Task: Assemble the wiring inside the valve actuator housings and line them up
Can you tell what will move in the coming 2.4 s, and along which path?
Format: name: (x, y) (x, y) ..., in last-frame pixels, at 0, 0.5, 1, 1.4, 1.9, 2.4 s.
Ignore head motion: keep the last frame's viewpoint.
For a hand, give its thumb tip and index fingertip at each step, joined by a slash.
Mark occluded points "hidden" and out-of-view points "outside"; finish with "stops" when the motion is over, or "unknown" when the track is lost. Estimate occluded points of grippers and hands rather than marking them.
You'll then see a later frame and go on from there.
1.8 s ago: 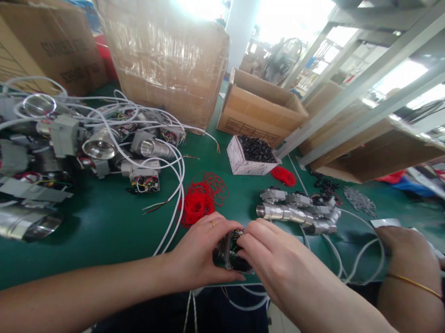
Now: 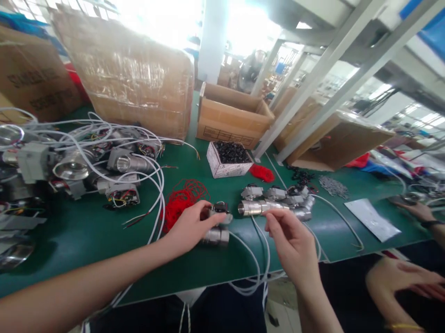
steel valve with grey actuator and cable: (216, 225) (229, 198) (231, 200) stops
steel valve with grey actuator and cable: (128, 163) (128, 163) (128, 163) (128, 163) (119, 163) (82, 144)
left hand: (227, 214)/(220, 212) (233, 199)/(229, 182) (232, 209)/(243, 208) (191, 176)/(195, 174) (135, 171)/(132, 164) (78, 125)/(74, 132)
right hand: (267, 215)/(262, 218) (266, 228)/(263, 217) (272, 211)/(265, 199) (273, 213)/(267, 201) (229, 227)/(219, 217) (221, 233)/(210, 225)

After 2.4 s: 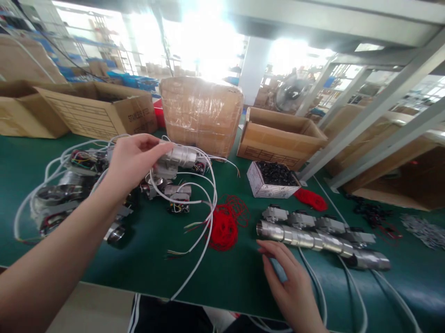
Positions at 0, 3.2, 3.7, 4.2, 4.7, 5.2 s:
steel valve with grey actuator and cable: (174, 161) (261, 258) (231, 272) (241, 256) (236, 270) (240, 267)
right hand: (267, 256)/(256, 244) (269, 243)/(259, 242) (238, 248)/(234, 253) (255, 253)/(245, 247) (256, 287)/(250, 283) (245, 285)/(244, 276)

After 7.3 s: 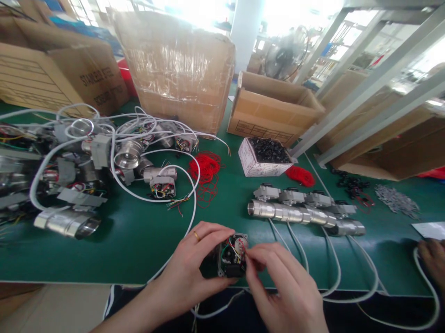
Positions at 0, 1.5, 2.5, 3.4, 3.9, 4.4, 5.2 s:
steel valve with grey actuator and cable: (231, 255) (227, 257) (217, 256) (218, 261) (221, 257) stops
left hand: (234, 275)/(238, 237) (235, 289)/(233, 241) (234, 286)/(228, 237) (237, 293)/(226, 244) (235, 291)/(226, 241) stops
right hand: (253, 256)/(244, 262) (252, 156)/(257, 153) (227, 258)/(215, 272) (225, 262)/(229, 283) (228, 255)/(232, 267) (229, 260)/(228, 268) (240, 252)/(231, 266)

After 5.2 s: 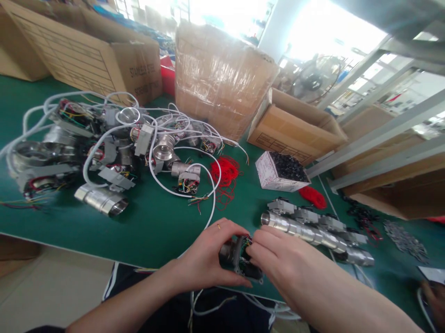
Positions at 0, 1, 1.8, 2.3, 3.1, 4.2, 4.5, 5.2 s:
steel valve with grey actuator and cable: (241, 256) (242, 262) (244, 258) (249, 263) (248, 261) (251, 267) (253, 269) (252, 273)
thin red rubber ring: hidden hidden (234, 217) (284, 223) (257, 270) (253, 267) stops
left hand: (254, 292)/(249, 242) (251, 300)/(249, 245) (245, 288)/(248, 238) (241, 238)/(248, 238) (241, 244)/(245, 240) (247, 245)/(249, 248) (247, 245)/(252, 251) (250, 246)/(251, 253)
right hand: (262, 257)/(254, 268) (250, 207)/(243, 204) (243, 214)/(244, 222) (290, 219)/(290, 225) (270, 276)/(263, 280) (271, 260)/(263, 261) (282, 263)/(273, 265) (256, 245)/(257, 257)

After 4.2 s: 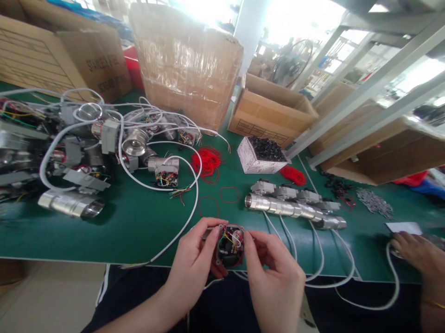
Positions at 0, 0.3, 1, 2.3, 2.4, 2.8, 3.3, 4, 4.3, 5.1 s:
steel valve with grey actuator and cable: (229, 245) (230, 246) (230, 250) (232, 243) (232, 241) (231, 243) (232, 241) (228, 222) (230, 223) (241, 226)
thin red rubber ring: (231, 245) (231, 246) (231, 247) (231, 243) (232, 241) (231, 243) (230, 240) (229, 219) (230, 205) (240, 209)
left hand: (223, 226)/(229, 229) (222, 225)/(231, 231) (226, 226)/(230, 233) (227, 230)/(227, 225) (228, 240)/(226, 222) (227, 261)/(223, 220) (233, 265)/(226, 218) (231, 235)/(224, 208) (238, 214)/(228, 213) (250, 215)/(238, 214)
right hand: (247, 235)/(241, 238) (257, 236)/(250, 240) (233, 225)/(234, 235) (243, 243)/(240, 235) (241, 249)/(238, 234) (240, 259)/(236, 238) (232, 259)/(232, 238) (248, 240)/(238, 226) (262, 217)/(259, 209) (246, 165)/(239, 165)

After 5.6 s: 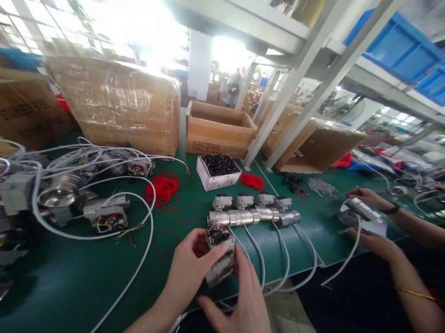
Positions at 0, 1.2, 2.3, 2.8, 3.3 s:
steel valve with grey actuator and cable: (220, 211) (219, 201) stops
steel valve with grey actuator and cable: (220, 255) (291, 221) (280, 218) stops
steel valve with grey actuator and cable: (243, 210) (242, 197) stops
steel valve with grey actuator and cable: (264, 208) (260, 197) (255, 196) stops
bundle of red rubber rings: (252, 181) (252, 181) (247, 178) (256, 171) hidden
thin red rubber ring: (218, 237) (287, 211) hidden hidden hidden
left hand: (225, 242)/(216, 237) (249, 207)/(255, 199) (140, 275)/(144, 275) unknown
right hand: (206, 295)/(232, 247) (284, 223)/(296, 219) (245, 173)/(245, 169) (252, 169)/(254, 167) unknown

